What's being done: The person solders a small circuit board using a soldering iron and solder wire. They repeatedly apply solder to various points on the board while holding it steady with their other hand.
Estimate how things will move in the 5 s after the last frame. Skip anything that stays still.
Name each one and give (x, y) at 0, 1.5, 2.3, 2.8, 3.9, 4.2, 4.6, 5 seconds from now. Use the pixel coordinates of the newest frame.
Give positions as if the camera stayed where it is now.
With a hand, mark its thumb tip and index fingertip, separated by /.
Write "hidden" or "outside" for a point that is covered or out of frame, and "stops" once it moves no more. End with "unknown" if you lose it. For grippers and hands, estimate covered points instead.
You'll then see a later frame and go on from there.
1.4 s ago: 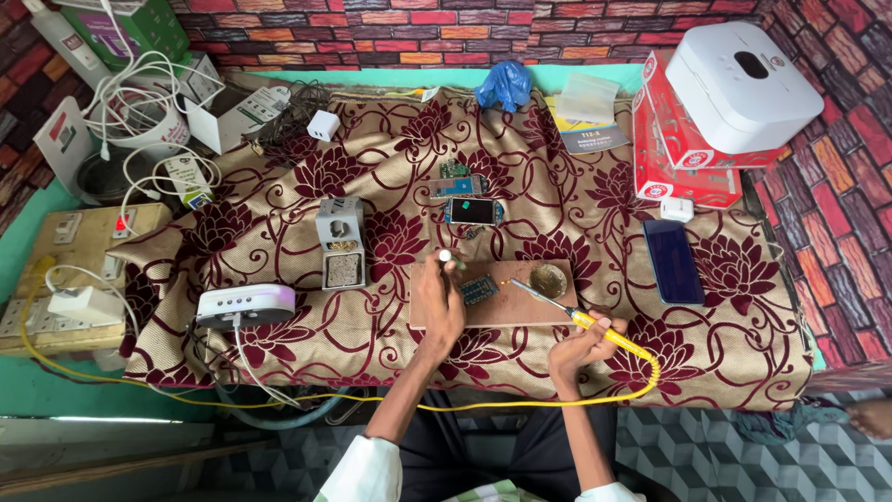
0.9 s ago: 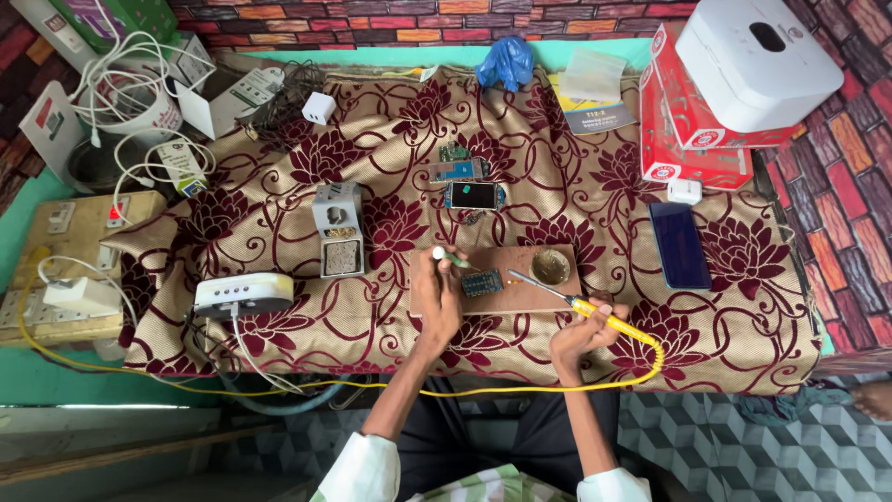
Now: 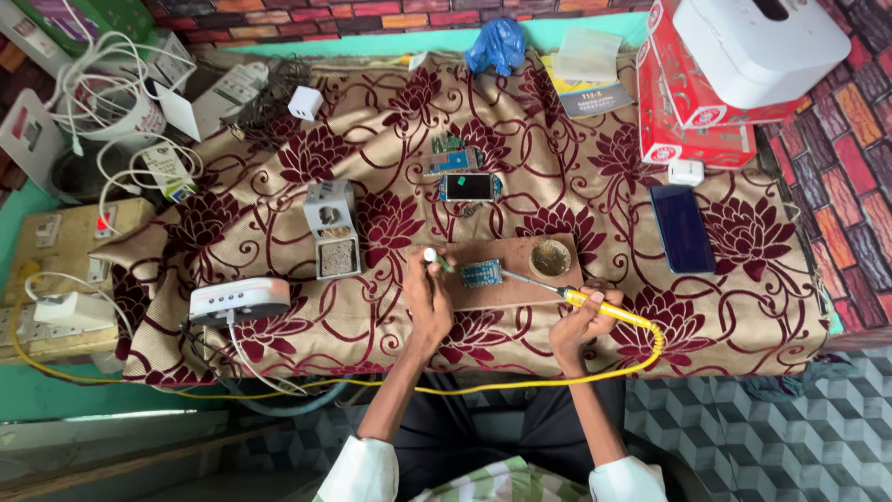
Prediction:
yellow soldering iron: (574, 297) (543, 242) (566, 252) (639, 272) (605, 278) (598, 295) (575, 303) (570, 306)
solder wire tube with white cap: (436, 259) (449, 266) (449, 268) (449, 264) (453, 269) stops
left hand: (431, 261)/(443, 255) (448, 270)/(456, 266) (450, 269)/(451, 260) (443, 273)/(456, 262) (452, 272)/(455, 268) (451, 275)/(453, 266) (460, 280)/(459, 272) (457, 277)/(457, 270)
right hand: (599, 294)/(589, 300) (528, 237)/(541, 244) (555, 250)/(565, 246) (651, 270)/(644, 271) (618, 271)/(615, 275) (617, 296)/(612, 296) (594, 302)/(594, 299) (589, 305)/(586, 306)

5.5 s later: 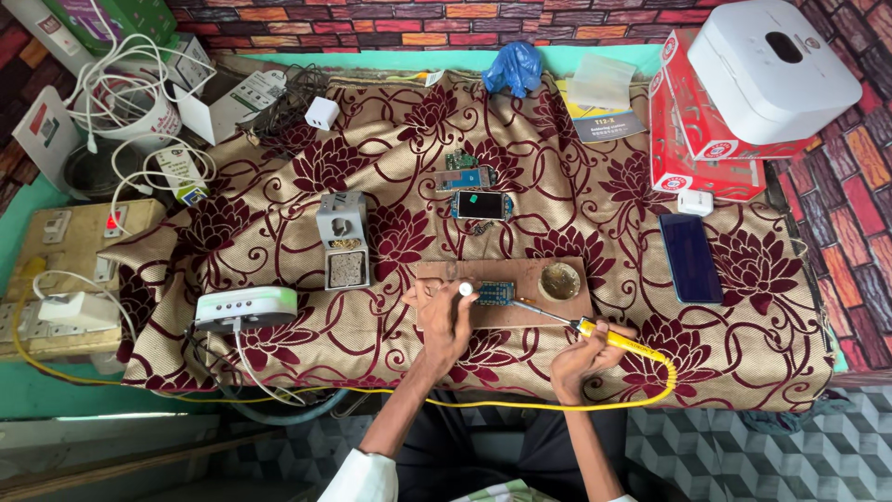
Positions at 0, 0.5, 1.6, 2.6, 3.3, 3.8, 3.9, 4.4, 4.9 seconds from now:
yellow soldering iron: (585, 326) (582, 322) (601, 329) (611, 332) (619, 327) (608, 329) (606, 328) (603, 327) (596, 325)
solder wire tube with white cap: (466, 290) (459, 286) (464, 296) hidden hidden (464, 314) (468, 318) (452, 329) (454, 286)
left hand: (472, 294)/(469, 286) (467, 292)/(463, 285) (447, 338)/(472, 322) (449, 302)/(480, 280) (492, 317)/(474, 289) (459, 358)/(459, 295) (468, 355)/(471, 298) (446, 325)/(454, 322) (438, 285)/(459, 278)
right hand: (602, 328)/(602, 328) (600, 322)/(593, 331) (620, 332)/(618, 335) (622, 336)/(628, 333) (642, 333)/(631, 331) (637, 330)/(618, 326) (631, 329)/(614, 325) (627, 327)/(611, 328) (619, 321)/(604, 323)

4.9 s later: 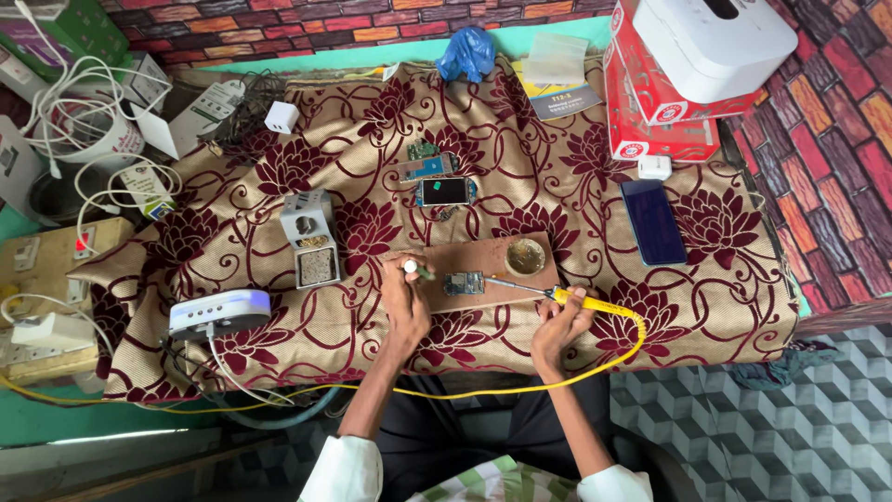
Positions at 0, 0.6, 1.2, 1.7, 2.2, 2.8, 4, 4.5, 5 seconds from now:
yellow soldering iron: (560, 296) (553, 295) (549, 294) (548, 293) (582, 287) (569, 265) (548, 294) stops
left hand: (400, 270)/(419, 262) (401, 277)/(420, 272) (408, 266)/(422, 264) (406, 263)/(420, 260) (415, 264)/(427, 261) (416, 265)/(430, 260) (424, 270)/(427, 262) stops
right hand: (580, 289)/(568, 293) (569, 288)/(562, 291) (565, 287)/(562, 293) (563, 285)/(557, 292) (601, 285)/(587, 286) (576, 261)/(575, 266) (571, 289)/(566, 292) (569, 288)/(563, 292) (563, 290)/(558, 297)

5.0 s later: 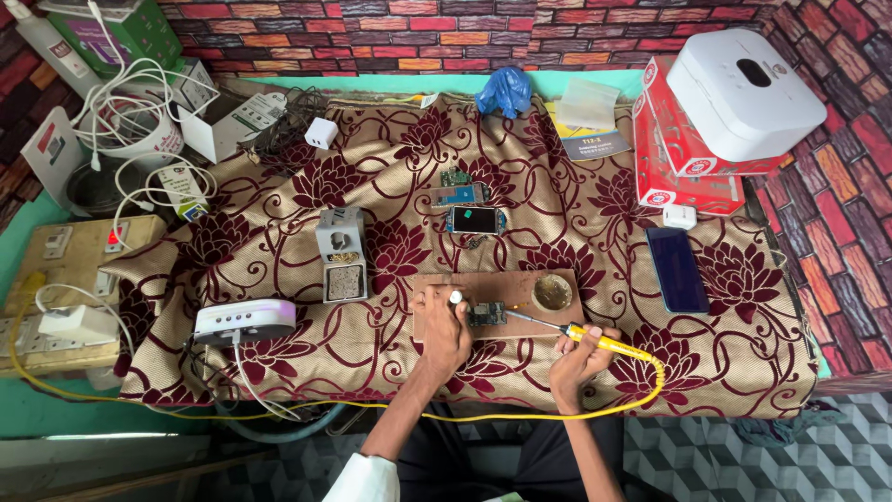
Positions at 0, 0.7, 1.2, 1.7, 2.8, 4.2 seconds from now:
yellow soldering iron: (574, 332) (573, 329) (573, 328) (569, 326) (535, 271) (554, 292)
right hand: (597, 327)/(590, 333) (595, 327)/(587, 332) (594, 325)/(586, 331) (588, 319)/(582, 329) (520, 277)/(527, 267) (538, 288)/(557, 286)

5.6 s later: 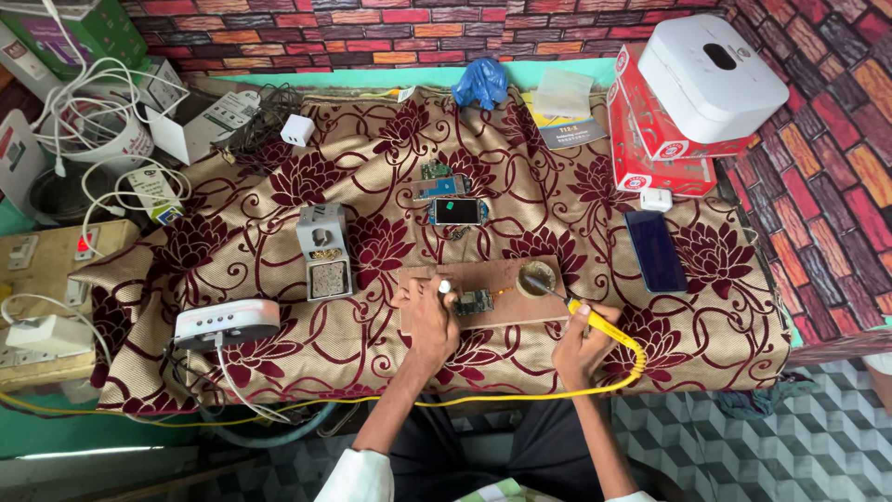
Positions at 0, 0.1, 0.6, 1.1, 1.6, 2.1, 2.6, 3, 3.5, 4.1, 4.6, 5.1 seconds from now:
yellow soldering iron: (576, 307) (578, 310) (597, 319) (570, 315) (560, 309) (563, 310) (558, 314) (562, 316) (562, 310) (566, 314) (559, 311) (541, 291)
right hand: (585, 305)/(586, 309) (587, 308)/(586, 310) (619, 320)/(607, 322) (588, 307)/(581, 315) (576, 305)/(568, 313) (575, 302)/(568, 313) (568, 306)/(567, 318) (577, 309)/(572, 318) (574, 299)/(568, 310) (580, 306)/(576, 314) (573, 305)/(568, 315) (548, 288)/(553, 304)

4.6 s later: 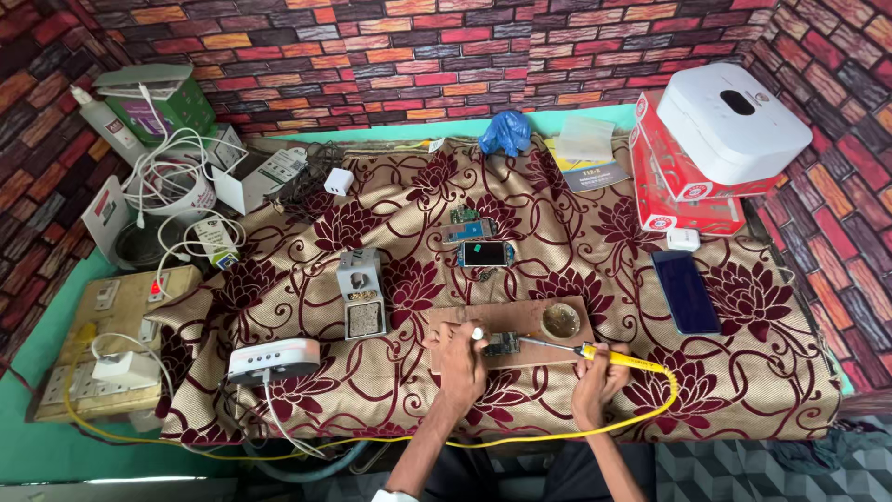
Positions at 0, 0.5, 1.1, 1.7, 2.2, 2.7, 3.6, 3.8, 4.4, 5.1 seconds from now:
yellow soldering iron: (588, 351) (567, 333) (538, 310) (567, 338) (600, 364) (600, 367) (593, 364) (585, 362) (558, 319) (549, 319)
solder wire tube with white cap: (479, 335) (476, 332) (477, 333) (478, 331) (475, 331) (474, 333) (477, 331) (474, 332) (461, 363) (473, 341)
left hand: (475, 336)/(483, 331) (480, 331)/(484, 330) (482, 333)/(481, 325) (483, 330)/(481, 319) (477, 331)/(479, 320) (478, 331)/(478, 318) (482, 333)/(480, 318) (477, 333)/(480, 321) (448, 365)/(464, 348) (450, 374)/(475, 359)
right hand: (602, 345)/(597, 356) (574, 329)/(579, 346) (522, 314)/(550, 303) (568, 327)/(576, 343) (620, 361)/(618, 369) (617, 359)/(615, 369) (607, 359)/(609, 370) (597, 355)/(602, 376) (538, 316)/(558, 320) (529, 317)/(551, 324)

